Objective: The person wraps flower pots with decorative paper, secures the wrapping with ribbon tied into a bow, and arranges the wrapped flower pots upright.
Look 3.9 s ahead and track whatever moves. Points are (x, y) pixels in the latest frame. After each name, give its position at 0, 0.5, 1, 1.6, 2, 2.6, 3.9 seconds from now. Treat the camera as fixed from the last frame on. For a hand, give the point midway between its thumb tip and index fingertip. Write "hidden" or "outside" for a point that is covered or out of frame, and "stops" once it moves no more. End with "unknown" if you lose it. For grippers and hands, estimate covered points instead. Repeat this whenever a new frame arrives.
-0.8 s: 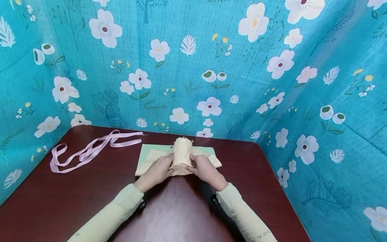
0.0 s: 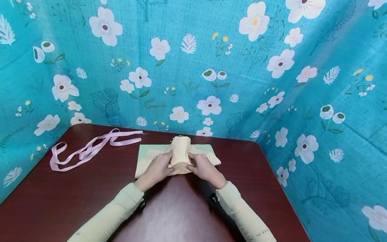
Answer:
cream and green wrapping paper with flower pot: (180, 157) (180, 157) (180, 156) (180, 157) (178, 157) (174, 157) (172, 159)
left hand: (176, 165) (178, 165) (178, 161) (178, 161) (178, 163) (171, 168) (140, 163)
right hand: (189, 160) (189, 160) (189, 160) (190, 162) (188, 158) (180, 158) (178, 160)

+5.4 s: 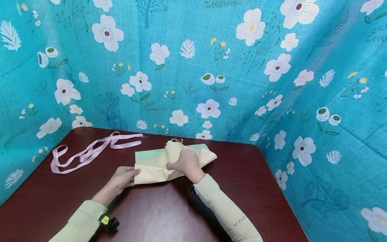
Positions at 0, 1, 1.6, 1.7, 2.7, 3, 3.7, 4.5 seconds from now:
left hand: (143, 171) (150, 164) (155, 163) (157, 164) (163, 169) (167, 172) (161, 161) (164, 161)

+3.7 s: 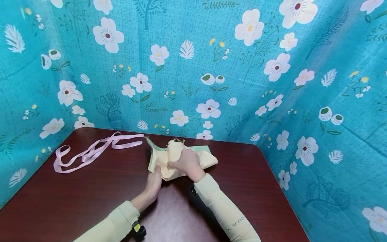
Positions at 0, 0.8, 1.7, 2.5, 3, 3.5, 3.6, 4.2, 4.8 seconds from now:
left hand: (161, 161) (164, 161) (168, 159) (170, 157) (173, 156) (176, 159) (177, 159) (179, 164) (182, 166)
right hand: (178, 163) (181, 160) (183, 160) (183, 162) (184, 164) (181, 167) (181, 169) (184, 170) (185, 170)

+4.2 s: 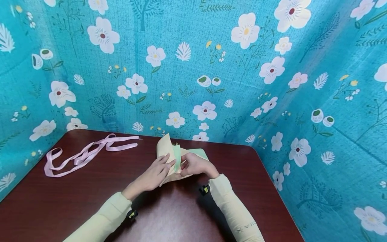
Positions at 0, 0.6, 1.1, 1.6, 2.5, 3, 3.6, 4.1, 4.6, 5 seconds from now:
cream and green wrapping paper with flower pot: (174, 159) (175, 159) (176, 159) (176, 160) (181, 162) (182, 162) (184, 162) stops
left hand: (175, 166) (179, 168) (180, 165) (179, 165) (183, 166) (185, 167) stops
right hand: (180, 172) (181, 172) (183, 173) (185, 172) (201, 161) (205, 161) (205, 162) (206, 163) (206, 162) (207, 159)

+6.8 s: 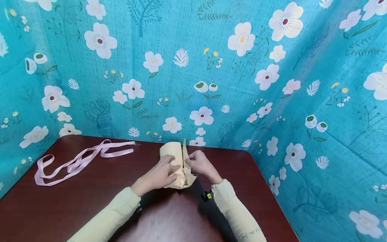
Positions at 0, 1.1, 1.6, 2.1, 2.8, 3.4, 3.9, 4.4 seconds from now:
left hand: (181, 171) (172, 174) (173, 176) (171, 181) (178, 175) (184, 175) stops
right hand: (190, 164) (188, 161) (185, 162) (181, 161) (184, 162) (189, 162) (191, 163) (189, 169)

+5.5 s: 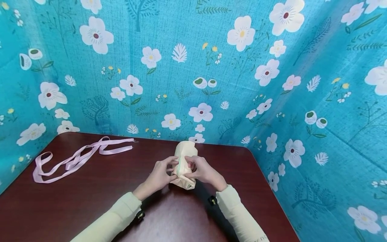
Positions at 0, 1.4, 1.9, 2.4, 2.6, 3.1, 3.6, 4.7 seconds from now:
left hand: (181, 168) (187, 172) (186, 175) (190, 171) (190, 171) (190, 170) (188, 170) (186, 172)
right hand: (186, 170) (185, 169) (197, 185) (199, 183) (201, 184) (198, 184) (196, 185) (190, 182)

